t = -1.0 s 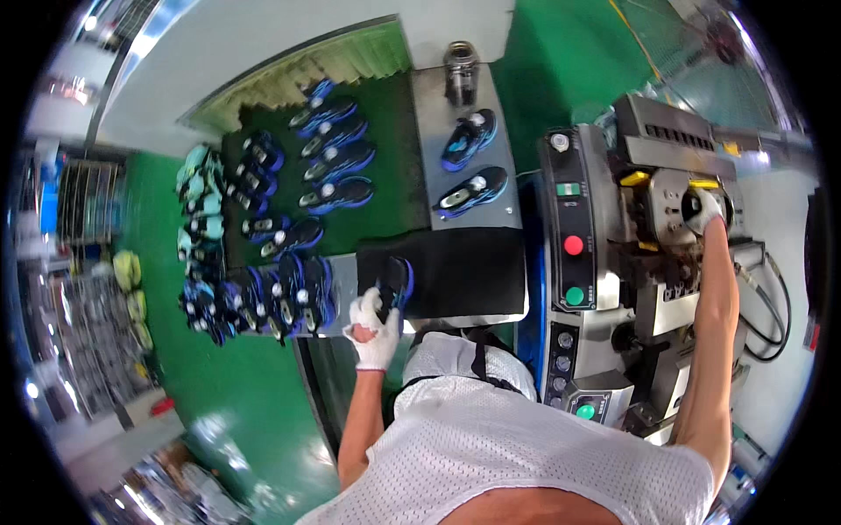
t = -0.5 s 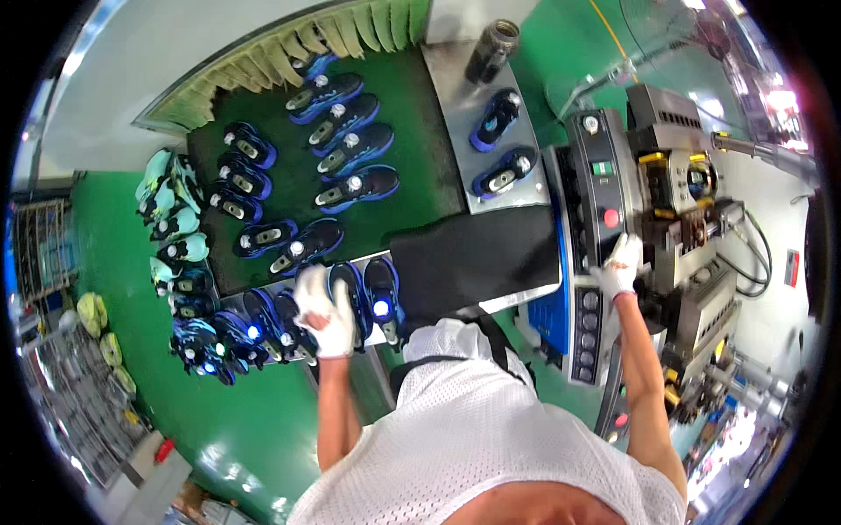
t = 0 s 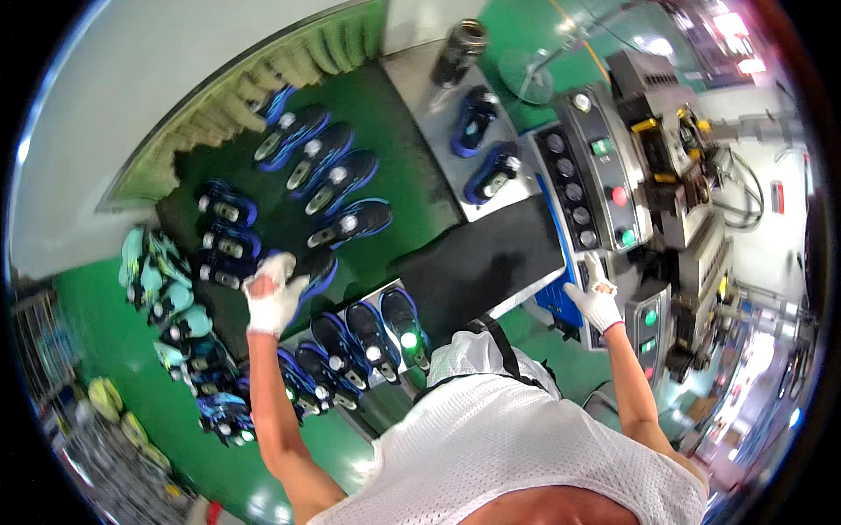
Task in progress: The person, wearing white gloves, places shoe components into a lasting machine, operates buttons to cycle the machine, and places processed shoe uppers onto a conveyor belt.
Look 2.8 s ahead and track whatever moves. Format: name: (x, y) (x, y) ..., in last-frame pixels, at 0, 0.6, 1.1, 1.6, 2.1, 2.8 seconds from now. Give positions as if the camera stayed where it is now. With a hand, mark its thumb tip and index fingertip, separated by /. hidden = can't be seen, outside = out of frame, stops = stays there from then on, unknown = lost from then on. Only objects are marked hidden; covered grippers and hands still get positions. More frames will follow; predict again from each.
black and blue shoe: (310, 277) (641, 326) (666, 389) (679, 385) (689, 277) (709, 292)
black and blue shoe: hidden (695, 291) (695, 291) (695, 289) (552, 292) (456, 280)
left hand: (304, 281)/(290, 264) (664, 285)/(661, 264) (694, 297)/(698, 274) (698, 280)/(698, 261) (542, 301)/(533, 264) (450, 311)/(424, 294)
right hand: (567, 289)/(590, 254) (606, 337)/(584, 312) (651, 400)/(648, 383) (668, 394)/(660, 385) (679, 270)/(678, 272) (661, 287)/(682, 281)

